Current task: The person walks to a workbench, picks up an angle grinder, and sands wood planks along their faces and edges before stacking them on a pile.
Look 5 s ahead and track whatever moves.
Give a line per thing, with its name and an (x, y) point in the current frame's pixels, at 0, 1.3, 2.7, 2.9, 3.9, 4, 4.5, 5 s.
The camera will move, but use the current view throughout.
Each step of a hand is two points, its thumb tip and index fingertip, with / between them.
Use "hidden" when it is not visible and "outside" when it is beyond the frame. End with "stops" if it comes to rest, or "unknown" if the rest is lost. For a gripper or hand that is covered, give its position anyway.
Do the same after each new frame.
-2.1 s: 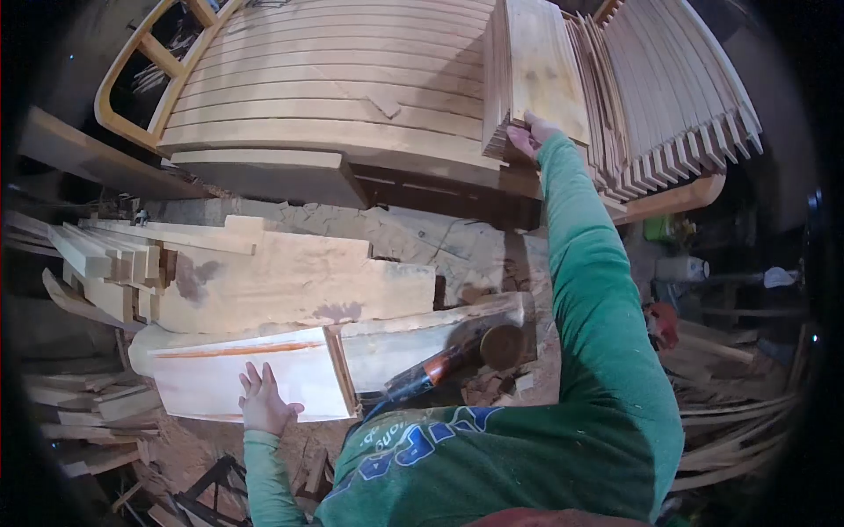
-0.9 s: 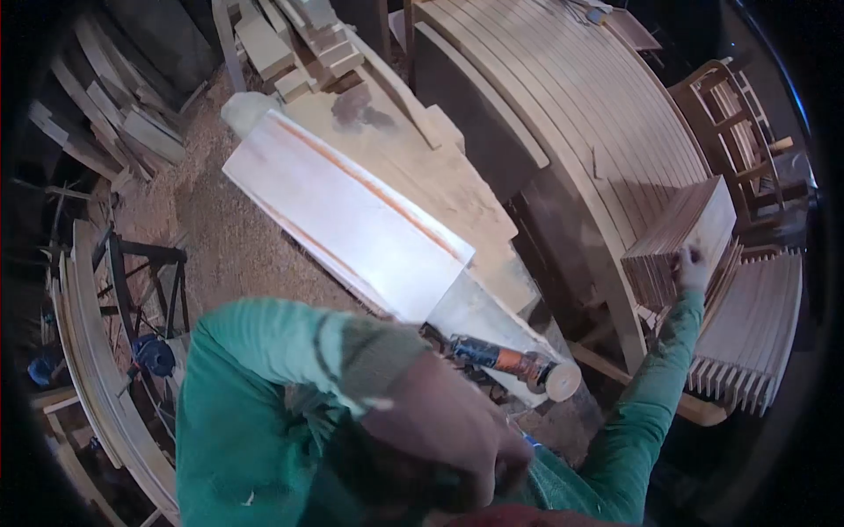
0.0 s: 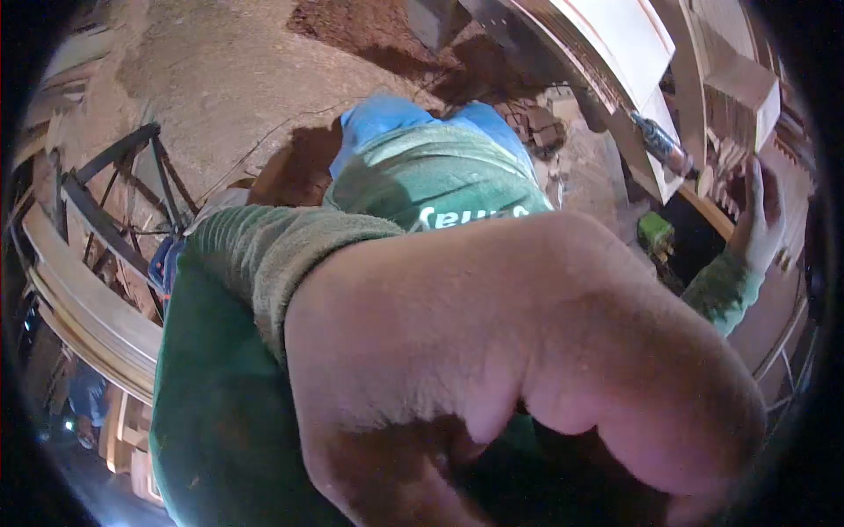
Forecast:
orange and black angle grinder: (663, 146) (663, 146) (725, 167) (728, 151) (704, 115) (699, 126) (709, 121) (707, 119)
left hand: (607, 491)/(642, 401) (751, 391)/(730, 385) (649, 192)/(648, 182) (657, 120)/(663, 103) outside outside stops
right hand: (754, 170)/(748, 160) (668, 182)/(649, 183) (744, 165)/(732, 151) (723, 147)/(716, 143) (703, 123)/(685, 96) (699, 133)/(686, 103) (711, 127)/(684, 108) (706, 118)/(688, 94)

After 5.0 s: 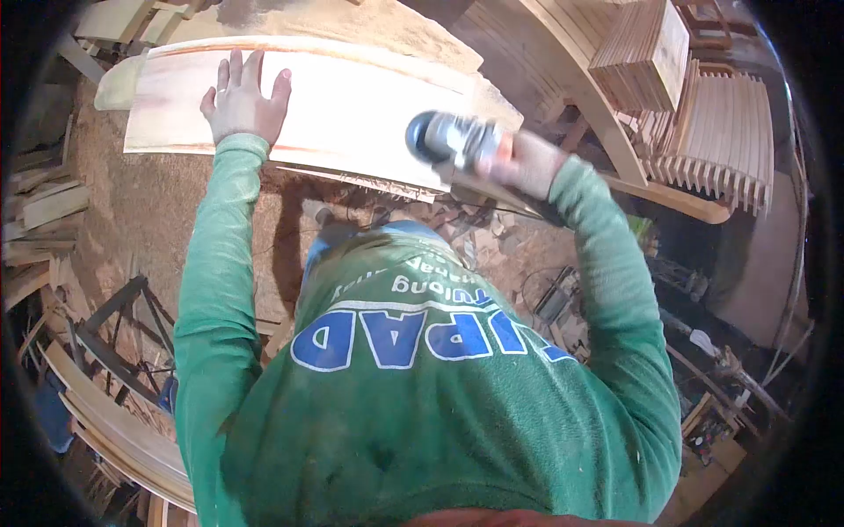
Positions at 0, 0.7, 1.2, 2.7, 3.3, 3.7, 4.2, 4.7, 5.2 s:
orange and black angle grinder: (496, 153) (438, 172) (502, 114) (502, 94) (490, 151) (482, 112) (510, 134) (567, 247) (533, 220)
pale wood plank with orange streaks: (301, 108) (301, 108) (301, 108) (301, 108) (301, 108) (301, 108) (301, 108) (317, 90) (321, 107)
left hand: (283, 75)/(255, 50) (282, 77)/(256, 50) (282, 78)/(257, 50) (335, 47)/(335, 45) (299, 190)/(302, 128) (272, 177)/(291, 114) (276, 181)/(308, 127) (336, 64)/(296, 38) (363, 58)/(352, 40)
right hand: (476, 162)/(471, 138) (418, 202)/(416, 158) (478, 122)/(484, 125) (477, 91)/(485, 112) (461, 173)/(459, 159) (447, 118)/(455, 131) (480, 136)/(487, 149) (546, 254)/(550, 238) (508, 231)/(501, 207)

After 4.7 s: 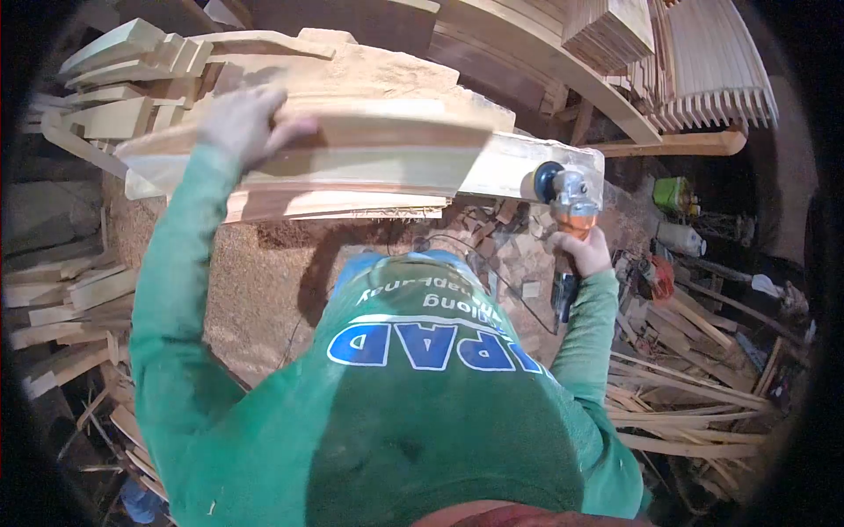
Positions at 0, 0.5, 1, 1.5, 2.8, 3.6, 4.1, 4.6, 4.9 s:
orange and black angle grinder: (574, 224) (510, 207) (485, 89) (489, 123) (495, 99) (475, 134) (481, 177) (497, 136) (453, 178)
pale wood plank with orange streaks: (306, 148) (320, 159) (316, 162) (317, 164) (319, 159) (315, 161) (317, 160) stops
left hand: (305, 125)/(269, 113) (335, 110)/(323, 97) (319, 101)/(303, 99) (319, 103)/(305, 100) (320, 102)/(307, 100) (320, 101)/(310, 98) (324, 103)/(312, 98) stops
right hand: (559, 236)/(560, 220) (493, 222)/(489, 203) (465, 100)/(479, 108) (471, 145)/(474, 140) (474, 113)/(487, 114) (453, 151)/(461, 140) (460, 191)/(461, 149) (479, 153)/(491, 145) (431, 200)/(435, 169)

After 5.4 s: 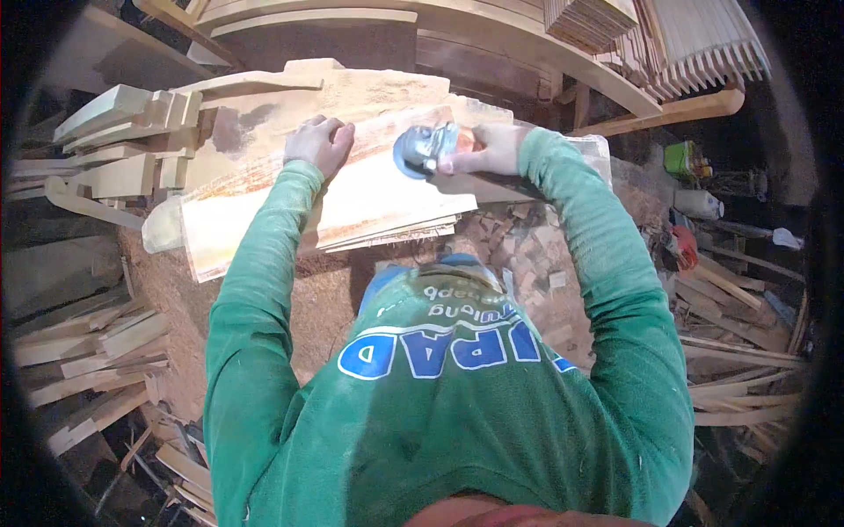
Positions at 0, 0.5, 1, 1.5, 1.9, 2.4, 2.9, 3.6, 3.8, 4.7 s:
orange and black angle grinder: (462, 148) (583, 198) (584, 187) (469, 192) (418, 111) (442, 170) (428, 174) (431, 109) (442, 128) (412, 139)
pale wood plank with orange streaks: (330, 191) (316, 162) (220, 189) (291, 191) (290, 210) (294, 208) (286, 210) (290, 206) (294, 208) (300, 207)
left hand: (353, 130)/(341, 131) (364, 88)/(317, 87) (89, 238)/(115, 227) (188, 267)/(194, 286) (284, 140)/(275, 136) (304, 140)/(300, 141) stops
right hand: (444, 170)/(459, 149) (565, 207)/(565, 190) (578, 186)/(571, 171) (459, 213)/(448, 176) (404, 138)/(423, 128) (436, 200)/(434, 173) (422, 205)/(418, 175) (410, 129)/(439, 124) (421, 144)/(436, 138) (395, 158)/(414, 143)

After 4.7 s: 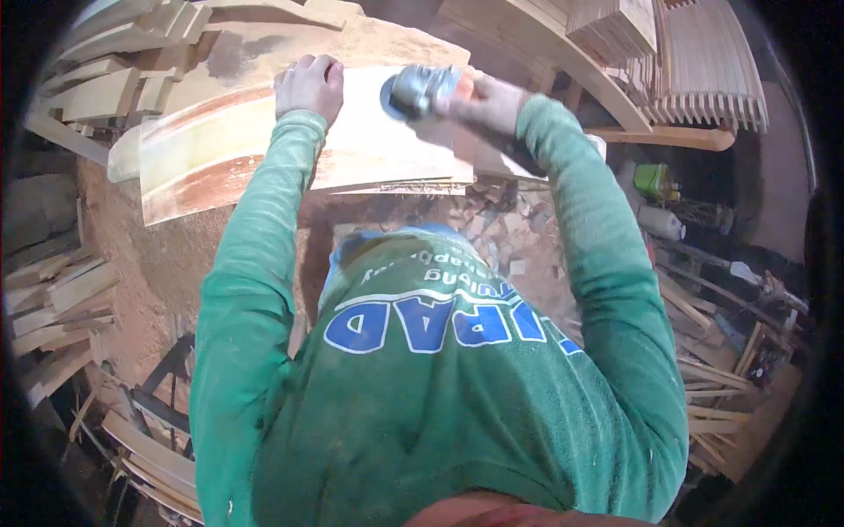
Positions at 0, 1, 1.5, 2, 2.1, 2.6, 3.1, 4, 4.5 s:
orange and black angle grinder: (459, 92) (455, 150) (498, 136) (592, 146) (585, 163) (543, 159) (514, 80) (511, 140) (515, 92)
pale wood plank with orange streaks: (314, 138) (310, 141) (311, 136) (325, 147) (334, 117) (334, 111) (328, 116) stops
left hand: (340, 65)/(332, 67) (295, 192)/(311, 139) (290, 192)/(314, 140) (286, 172)/(297, 136) (312, 121)/(296, 90) (371, 57)/(339, 58) stops
right hand: (443, 105)/(454, 98) (452, 178)/(440, 142) (488, 150)/(478, 134) (588, 147)/(578, 137) (587, 158)/(578, 153) (531, 172)/(521, 154) (497, 95)/(498, 94) (500, 160)/(487, 126) (502, 109)/(498, 99)

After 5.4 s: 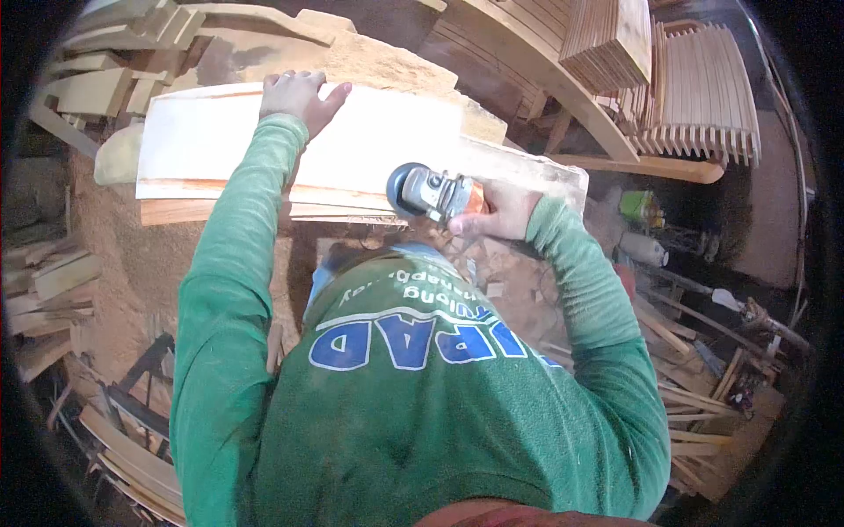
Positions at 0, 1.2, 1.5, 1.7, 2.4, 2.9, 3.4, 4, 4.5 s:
orange and black angle grinder: (470, 199) (622, 211) (399, 208) (273, 224) (71, 284) (153, 246) (502, 193) (547, 176) (104, 254)
pale wood plank with orange streaks: (303, 148) (289, 154) (231, 171) (206, 180) (166, 228) (183, 188) (267, 166) (275, 157) (166, 212)
left hand: (348, 87)/(315, 90) (199, 189)/(175, 163) (134, 219)/(127, 194) (139, 219)/(133, 196) (135, 214)/(132, 189) (140, 215)/(131, 196) (136, 220)/(129, 201) (139, 219)/(130, 201) (139, 227)/(131, 203)
right hand: (456, 218)/(451, 178) (611, 217)/(600, 202) (369, 241)/(399, 190) (237, 259)/(290, 209) (74, 318)/(88, 286) (140, 290)/(166, 209) (460, 226)/(477, 174) (517, 192)/(526, 181) (103, 293)/(113, 235)

